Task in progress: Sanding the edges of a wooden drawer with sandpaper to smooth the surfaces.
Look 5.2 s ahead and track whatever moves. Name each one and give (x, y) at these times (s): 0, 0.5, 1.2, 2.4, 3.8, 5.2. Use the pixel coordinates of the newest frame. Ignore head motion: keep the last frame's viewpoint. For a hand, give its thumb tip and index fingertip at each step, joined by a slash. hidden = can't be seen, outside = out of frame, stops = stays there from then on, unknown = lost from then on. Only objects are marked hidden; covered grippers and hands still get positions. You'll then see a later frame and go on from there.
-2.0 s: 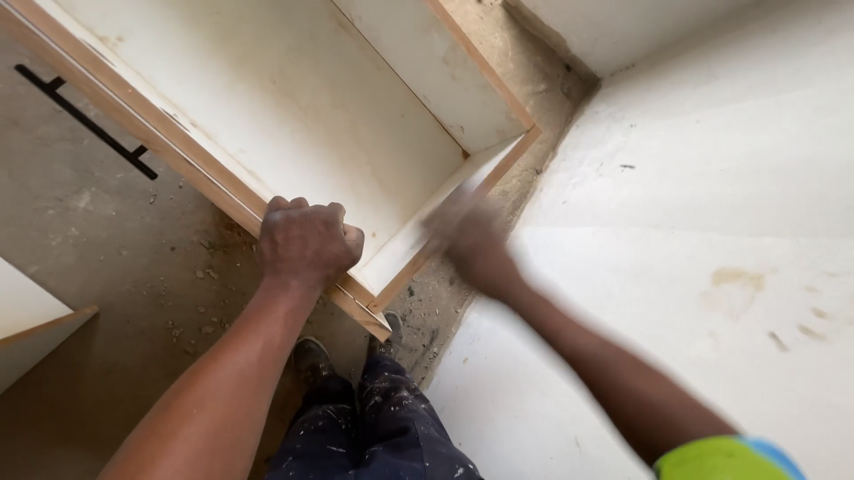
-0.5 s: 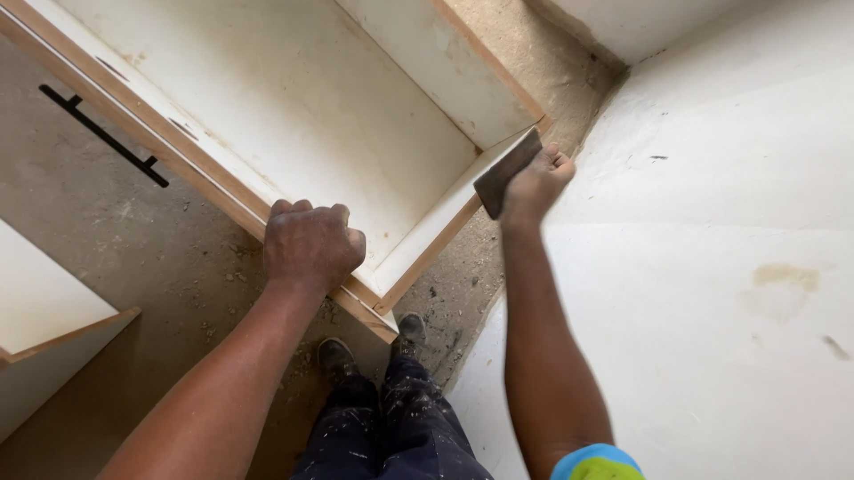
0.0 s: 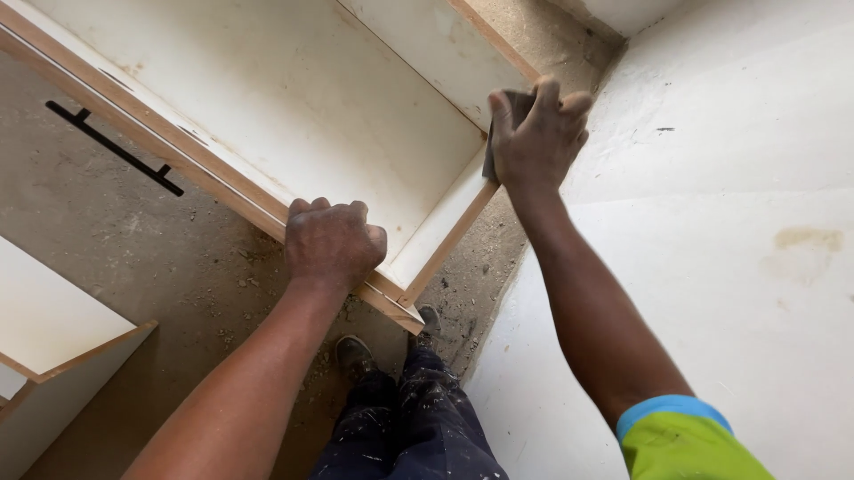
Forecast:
white wooden drawer with black handle: (307, 113) (287, 84) (284, 94) (308, 125) (298, 92) (321, 98)
dark sandpaper piece: (507, 133) (427, 258) (488, 229) (457, 295) (486, 200) (549, 169)
left hand: (363, 230)/(355, 235) (361, 224)/(357, 231) (369, 223)/(356, 226) (369, 231)/(356, 230) (450, 252)/(441, 229) (457, 252)/(442, 228)
right hand: (495, 94)/(535, 94) (405, 236)/(433, 238) (474, 193)/(503, 205) (415, 283)/(451, 269) (492, 233)/(476, 220) (529, 135)/(555, 142)

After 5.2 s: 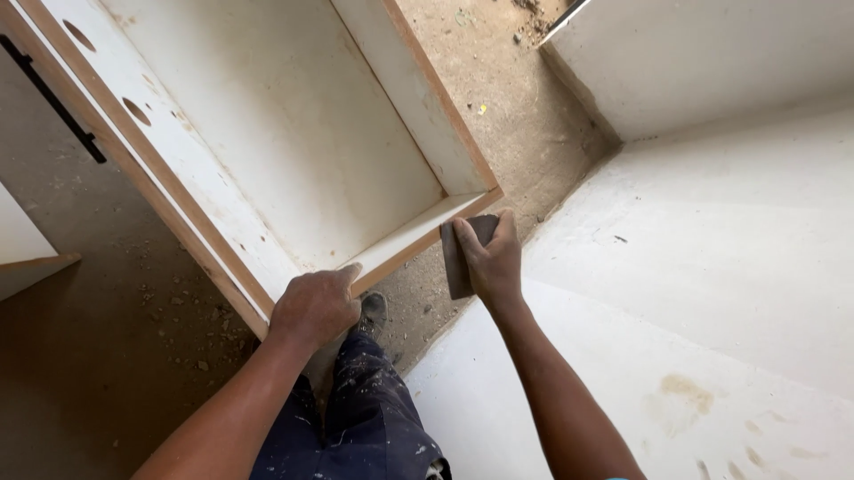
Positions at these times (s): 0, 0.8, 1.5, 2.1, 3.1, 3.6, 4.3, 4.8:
white wooden drawer with black handle: (267, 120) (272, 121) (284, 113) (268, 122) (260, 123) (258, 125) (249, 121) (200, 113)
dark sandpaper piece: (467, 253) (443, 263) (400, 256) (414, 286) (497, 232) (403, 289) (522, 197) (371, 275)
left hand: (352, 303)/(354, 273) (349, 304)/(351, 272) (358, 267)/(363, 275) (360, 268)/(359, 282) (366, 271)/(357, 274) (367, 271)/(357, 275) (365, 272)/(354, 279) (215, 262)/(195, 235)
right hand: (456, 217)/(482, 230) (431, 230)/(458, 240) (442, 222)/(448, 226) (371, 260)/(412, 267) (477, 197)/(505, 209) (380, 259)/(409, 267) (520, 184)/(533, 195) (387, 281)/(360, 273)

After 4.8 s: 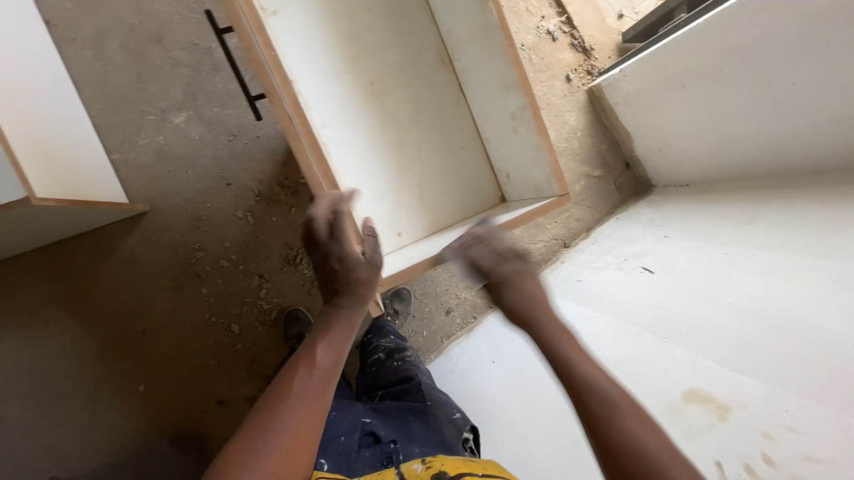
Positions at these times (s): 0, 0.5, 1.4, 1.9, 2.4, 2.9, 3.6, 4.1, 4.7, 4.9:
white wooden drawer with black handle: (387, 100) (386, 93) (373, 82) (385, 85) (388, 106) (384, 108) (380, 108) (379, 119) (380, 107) (382, 104)
dark sandpaper piece: (470, 253) (527, 223) (602, 187) (548, 202) (516, 114) (504, 98) (549, 215) (512, 106) (529, 156) (518, 100)
left hand: (363, 216)/(356, 192) (403, 238)/(403, 197) (539, 226)/(543, 215) (513, 245)/(506, 253) (505, 249)/(505, 262) (505, 248)/(506, 264) (503, 254)/(500, 260) (513, 252)/(500, 263) (499, 253)/(502, 264) (500, 251)/(504, 263)
right hand: (482, 260)/(462, 249) (507, 243)/(499, 230) (624, 166)/(620, 167) (531, 176)/(546, 182) (512, 59)/(515, 68) (493, 34)/(538, 25) (534, 170)/(569, 156) (483, 100)/(509, 99) (520, 119)/(540, 120) (506, 68)/(526, 66)

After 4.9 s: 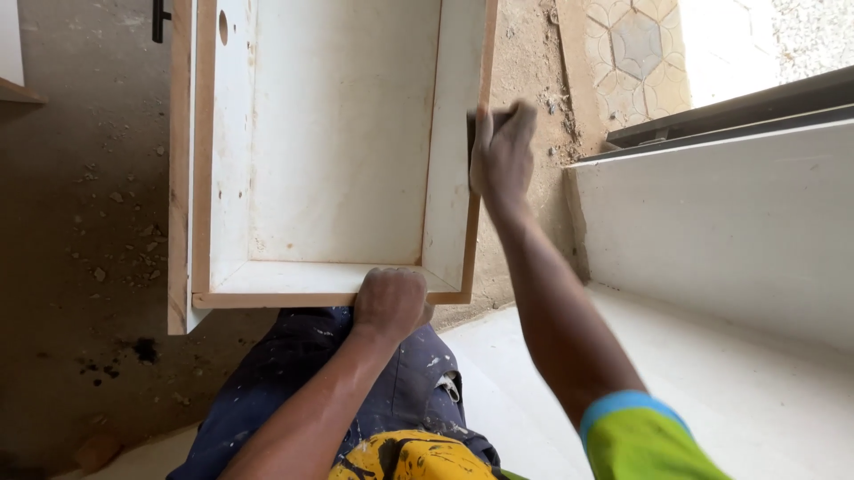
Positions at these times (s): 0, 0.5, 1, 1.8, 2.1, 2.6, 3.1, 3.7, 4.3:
white wooden drawer with black handle: (336, 87) (345, 76) (341, 74) (343, 76) (342, 84) (345, 79) (346, 85) (347, 71) (353, 68)
dark sandpaper piece: (483, 144) (478, 148) (484, 264) (484, 146) (490, 239) (482, 112) (498, 283) (496, 192) (499, 201)
left hand: (411, 294)/(410, 309) (430, 288)/(427, 296) (427, 280)/(426, 288) (427, 281)/(426, 286) (427, 279)/(426, 284) (433, 282)/(428, 284) (430, 280)/(427, 284) (466, 286)/(472, 240) (453, 285)/(474, 227)
right hand: (481, 105)/(503, 113) (485, 100)/(504, 118) (486, 227)/(500, 232) (498, 98)/(488, 105) (495, 194)/(497, 199) (484, 56)/(519, 69) (488, 252)/(497, 259) (483, 156)/(490, 174) (479, 166)/(492, 182)

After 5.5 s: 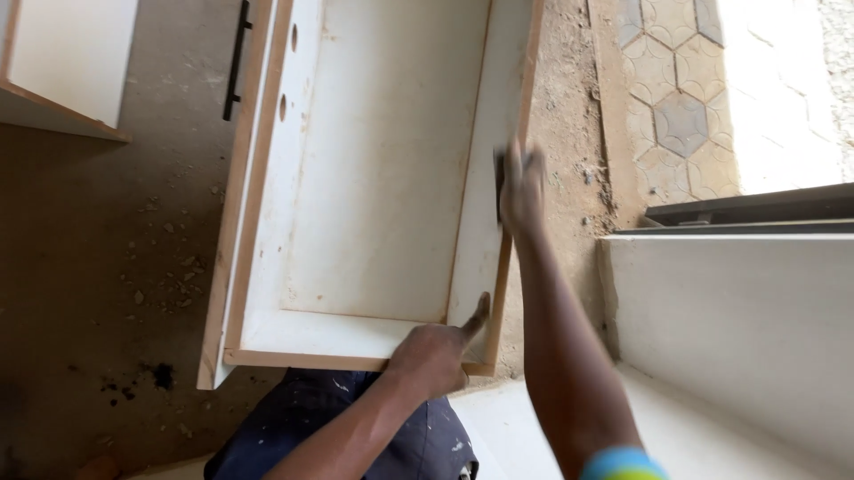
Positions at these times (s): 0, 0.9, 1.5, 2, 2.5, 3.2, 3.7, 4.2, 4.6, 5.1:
white wooden drawer with black handle: (380, 140) (379, 147) (373, 144) (370, 149) (374, 149) (377, 134) (387, 144) (375, 142) (381, 154) (402, 163)
dark sandpaper piece: (507, 184) (508, 163) (491, 186) (488, 343) (497, 270) (526, 96) (529, 91) (516, 102) (536, 147) (535, 129)
left hand: (446, 374)/(493, 290) (446, 367)/(489, 296) (446, 363)/(476, 324) (445, 366)/(446, 369) (450, 366)/(452, 367) (474, 272)/(482, 277) (518, 304)/(488, 248) (497, 318)/(483, 262) (501, 310)/(483, 263) (508, 292)/(502, 294)
right hand: (515, 144)/(537, 144) (500, 121)/(528, 123) (488, 141)/(512, 150) (463, 328)/(528, 292) (484, 246)/(508, 215) (517, 39)/(537, 57) (522, 40)/(532, 62) (514, 48)/(533, 71) (545, 124)/(533, 124) (526, 160)/(511, 135)

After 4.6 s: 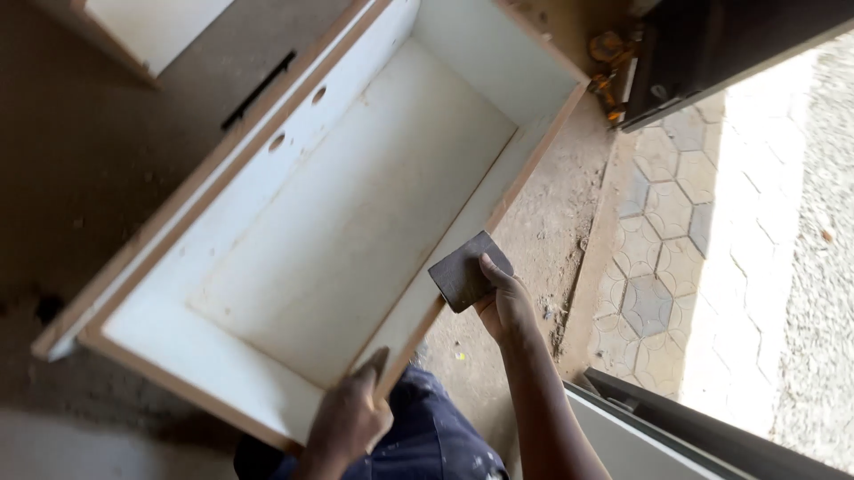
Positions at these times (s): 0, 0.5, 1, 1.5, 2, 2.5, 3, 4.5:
white wooden drawer with black handle: (340, 213) (352, 229) (351, 237) (354, 245) (356, 232) (349, 215) (355, 207) (361, 212)
dark sandpaper piece: (470, 271) (479, 254) (439, 290) (446, 297) (487, 229) (422, 322) (443, 272) (488, 282)
left hand: (375, 402)/(382, 349) (388, 388)/(386, 386) (380, 404)/(374, 396) (384, 410)/(379, 396) (382, 400)/(372, 374) (397, 373)/(401, 345) (392, 371)/(392, 332) (391, 375)/(391, 345)
right hand: (483, 256)/(476, 250) (462, 276)/(457, 249) (448, 322)/(440, 309) (443, 340)/(434, 324) (523, 196)/(520, 206) (438, 296)/(434, 293) (449, 245)/(451, 261) (471, 254)/(479, 265)

